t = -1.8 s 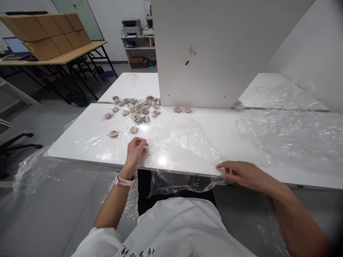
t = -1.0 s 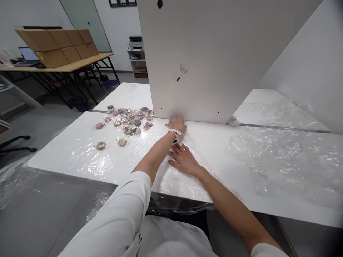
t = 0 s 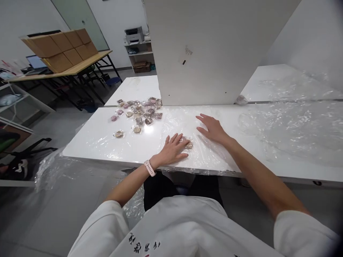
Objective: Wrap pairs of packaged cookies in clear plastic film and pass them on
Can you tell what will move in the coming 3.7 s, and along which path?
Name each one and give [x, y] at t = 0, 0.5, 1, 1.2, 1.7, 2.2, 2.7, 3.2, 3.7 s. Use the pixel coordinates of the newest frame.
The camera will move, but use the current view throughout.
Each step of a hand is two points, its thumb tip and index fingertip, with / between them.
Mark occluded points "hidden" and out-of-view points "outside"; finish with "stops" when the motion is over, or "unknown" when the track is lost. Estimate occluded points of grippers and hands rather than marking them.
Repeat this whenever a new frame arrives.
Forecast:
clear plastic film sheet: [201, 143] [199, 147] [198, 143] [199, 138] [200, 135] [198, 140] [199, 142] [201, 140] [202, 140]
pink packaged cookie: [185, 145] [185, 145] [185, 145] [185, 145] [192, 141] [191, 144] [191, 142] hidden hidden
tan packaged cookie: [189, 145] [194, 147] [194, 147] [194, 147] [197, 145] [199, 145] [199, 144] [202, 139] [202, 138]
left hand: [190, 154]/[191, 140] [162, 171]/[169, 157] [163, 166]/[176, 160] [170, 148]/[172, 148] [189, 148]/[198, 138] [189, 140]/[187, 140] [191, 146]/[191, 142] [196, 135]/[199, 131] [198, 150]/[201, 136]
right hand: [197, 127]/[195, 117] [207, 166]/[200, 165] [197, 172]/[192, 172] [198, 157]/[197, 160] [207, 144]/[208, 138] [205, 145]/[206, 145] [210, 146]/[205, 145] [209, 137]/[208, 139] [225, 139]/[224, 146]

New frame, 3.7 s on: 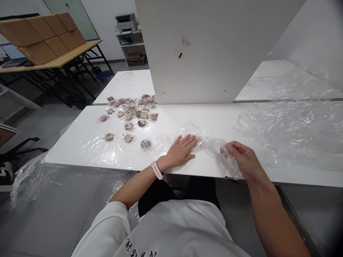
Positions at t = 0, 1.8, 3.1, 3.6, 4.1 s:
clear plastic film sheet: [199, 145] [194, 133] [257, 98] hidden hidden
clear plastic film sheet: hidden hidden [298, 121] [298, 121] [259, 147]
left hand: [195, 155]/[199, 140] [192, 129]/[188, 136] [195, 130]/[196, 128] [194, 130]/[196, 130] [201, 135]/[203, 139]
right hand: [224, 146]/[223, 153] [198, 134]/[195, 130] [265, 79]/[255, 86] [240, 101]/[246, 99] [199, 161]/[196, 160]

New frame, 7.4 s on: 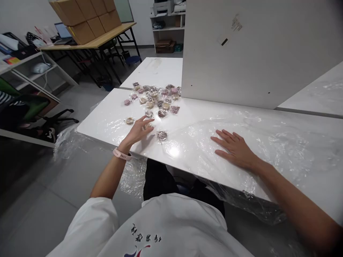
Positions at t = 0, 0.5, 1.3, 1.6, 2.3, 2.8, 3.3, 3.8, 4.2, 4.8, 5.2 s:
clear plastic film sheet: [241, 153] [241, 153] [241, 153] [241, 153] [241, 153] [241, 153] [236, 140] [230, 135] [228, 135] [229, 142] [228, 143]
dark brown packaged cookie: [162, 136] [162, 136] [142, 127] [145, 123] [158, 133] [217, 154] [217, 154] [215, 151] [212, 146] [211, 146] [214, 142]
tan packaged cookie: hidden hidden [147, 123] [150, 121] [167, 116] [235, 157] [235, 157] [233, 157] [231, 153] [226, 152] [230, 150]
left hand: [154, 127]/[155, 120] [166, 143]/[166, 136] [151, 127]/[149, 122] [152, 123]/[147, 119] [160, 124]/[158, 123] [205, 172]/[216, 148] [212, 156]/[208, 159] [207, 154]/[217, 146] [207, 142]/[207, 146] [204, 146]/[209, 142] [204, 130]/[203, 127]
right hand: [215, 151]/[210, 138] [216, 146]/[209, 136] [204, 125]/[199, 118] [203, 125]/[200, 117] [204, 124]/[200, 117] [245, 168]/[240, 142] [246, 172]/[239, 170] [242, 164]/[239, 150] [239, 156]/[232, 154] [237, 160]/[231, 153] [242, 142]/[240, 138]

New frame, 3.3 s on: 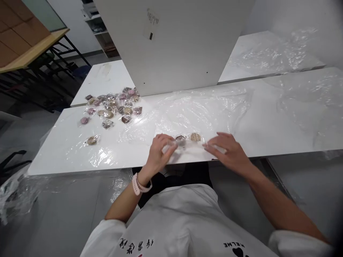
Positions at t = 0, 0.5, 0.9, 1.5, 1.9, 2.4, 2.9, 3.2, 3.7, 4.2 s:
clear plastic film sheet: [193, 121] [188, 119] [188, 119] [192, 125] [191, 126] [191, 127] [187, 127] [195, 126] [208, 123] [205, 122]
dark brown packaged cookie: [181, 140] [179, 137] [178, 134] [177, 134] [177, 130] [177, 130] [175, 130] [175, 131] hidden hidden
left hand: [177, 144]/[175, 147] [174, 143]/[179, 133] [172, 132]/[174, 136] [172, 137]/[175, 132] [166, 123]/[164, 120] [134, 139]/[111, 131] [102, 133]/[91, 130] [156, 145]/[159, 142] [198, 135]/[190, 117] [199, 147]/[196, 129]
right hand: [205, 146]/[201, 145] [202, 140]/[197, 129] [200, 134]/[196, 134] [199, 138]/[194, 133] [199, 121]/[197, 119] [184, 137]/[178, 132] [183, 137]/[176, 135] [182, 137]/[176, 135] [186, 139]/[180, 139] [217, 121]/[216, 123]

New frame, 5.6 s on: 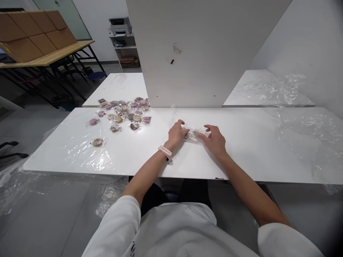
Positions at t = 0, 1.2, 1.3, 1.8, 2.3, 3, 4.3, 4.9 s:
clear plastic film sheet: [193, 134] [189, 133] [193, 135] [212, 133] [230, 100] hidden hidden hidden
clear plastic film sheet: [311, 139] [311, 139] [311, 139] [311, 139] [311, 139] [264, 144] [190, 139] [195, 147]
dark brown packaged cookie: [135, 126] [135, 126] [135, 126] [135, 126] [135, 126] [135, 126] hidden [180, 126]
tan packaged cookie: [137, 118] [137, 118] [137, 118] [137, 118] [137, 118] [137, 118] hidden [191, 118]
left hand: [188, 129]/[185, 125] [191, 134]/[183, 124] [194, 137]/[190, 127] [196, 140]/[194, 129] [190, 139]/[195, 136] [187, 130]/[188, 124] [141, 123]/[142, 120] [191, 123]/[190, 123]
right hand: [198, 133]/[203, 128] [192, 131]/[193, 133] [200, 125]/[201, 124] [213, 131]/[213, 133] [229, 91]/[233, 92] [214, 156]/[215, 145] [209, 137]/[211, 131] [201, 140]/[197, 134]

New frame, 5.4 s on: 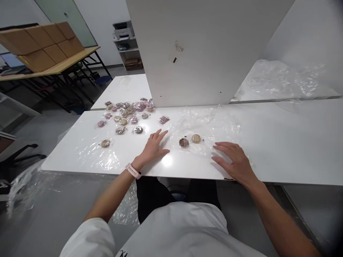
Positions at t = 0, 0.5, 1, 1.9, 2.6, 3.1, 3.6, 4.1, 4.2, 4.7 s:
clear plastic film sheet: [206, 132] [200, 150] [186, 152] [189, 139] [192, 140] [191, 141] [189, 143] [190, 141] [199, 142] [213, 141]
tan packaged cookie: [196, 138] [196, 138] [196, 138] [198, 143] [200, 146] [198, 144] [199, 142] [198, 143] [198, 144] hidden
left hand: [169, 150]/[170, 132] [162, 178]/[162, 183] [111, 152]/[104, 144] [171, 132]/[169, 135] [185, 138]/[183, 140] [185, 145]/[187, 143] [174, 152]/[181, 144] [171, 136]/[171, 131] [188, 137]/[182, 125] [195, 147]/[203, 139]
right hand: [215, 154]/[212, 146] [229, 170]/[228, 172] [235, 171]/[234, 173] [203, 136]/[204, 138] [205, 142]/[202, 145] [205, 144]/[200, 143] [199, 146]/[197, 143] [200, 146]/[197, 144] [199, 145]/[196, 143] [224, 153]/[229, 149]

